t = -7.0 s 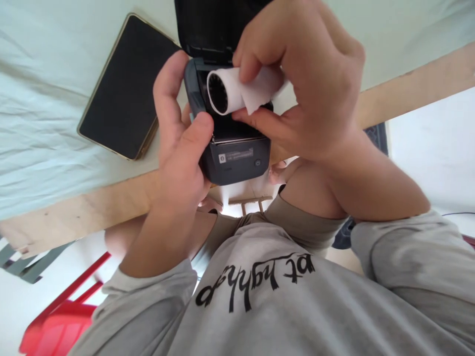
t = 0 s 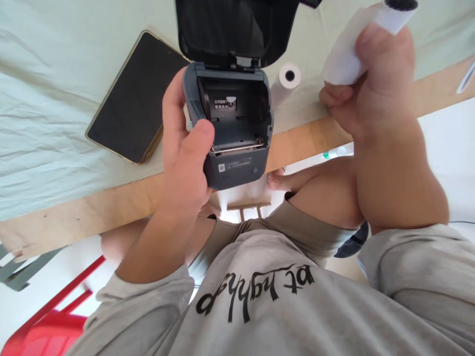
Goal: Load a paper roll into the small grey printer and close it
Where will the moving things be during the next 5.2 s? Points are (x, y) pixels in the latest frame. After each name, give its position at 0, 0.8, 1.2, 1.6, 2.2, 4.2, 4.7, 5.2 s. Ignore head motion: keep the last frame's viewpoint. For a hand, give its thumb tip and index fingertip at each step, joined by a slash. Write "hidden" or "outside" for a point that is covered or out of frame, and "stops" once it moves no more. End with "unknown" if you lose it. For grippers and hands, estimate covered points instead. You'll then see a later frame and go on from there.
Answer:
small grey printer: (230, 119) (234, 117) (236, 119) (236, 119) (231, 129) (239, 121) (242, 119) (247, 124)
white paper roll with wide black core: (364, 42) (324, 67) stops
white paper roll with narrow core: (284, 85) (284, 85) (282, 83) (333, 56) (244, 102) hidden hidden hidden
left hand: (203, 144)/(197, 72) (209, 153)/(199, 72) (206, 154)/(199, 75) (207, 148)/(202, 73) (206, 153)/(202, 77) (233, 163)/(206, 83) (234, 174)/(218, 84) (175, 151)/(152, 88)
right hand: (366, 28)/(349, 47) (326, 83)/(322, 49) (284, 105)/(269, 66) (312, 68)/(316, 15) (272, 105)/(244, 99) (258, 137)/(246, 68) (262, 149)/(250, 70) (267, 141)/(245, 79)

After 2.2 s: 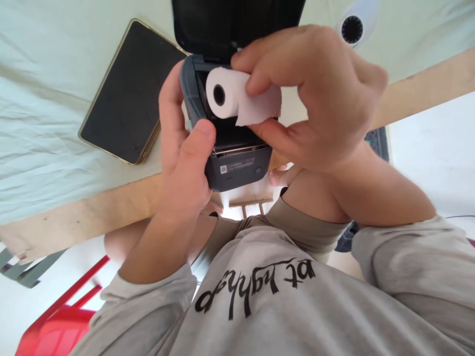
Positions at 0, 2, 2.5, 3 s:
small grey printer: (229, 127) (237, 117) (240, 115) (245, 120)
left hand: (201, 154)/(195, 69) (232, 163)/(200, 76) (233, 175)/(212, 76) (172, 150)/(144, 84)
right hand: (273, 99)/(241, 93) (258, 135)/(243, 57) (262, 147)/(247, 59) (267, 139)/(243, 70)

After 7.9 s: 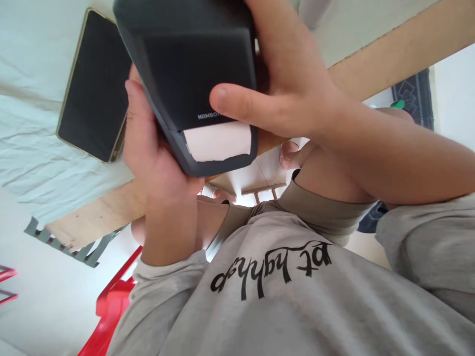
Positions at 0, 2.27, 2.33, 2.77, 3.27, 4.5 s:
small grey printer: (197, 84) (204, 89) (206, 88) (207, 88) (206, 90) (205, 100)
white paper roll with narrow core: hidden hidden hidden (301, 49) (271, 33) hidden
left hand: (120, 82)/(166, 34) (151, 76)/(196, 58) (151, 76)/(195, 57) (153, 75)/(192, 50) (146, 81)/(187, 54) (153, 106)/(183, 62)

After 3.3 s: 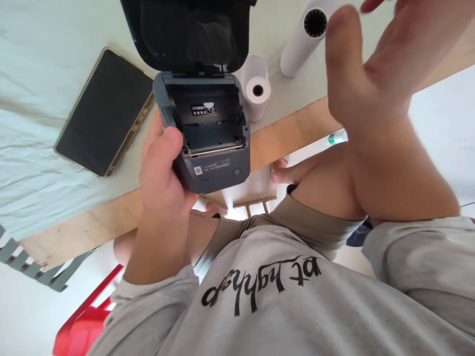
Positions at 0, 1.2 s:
left hand: (157, 121)/(191, 100) (160, 139)/(187, 103)

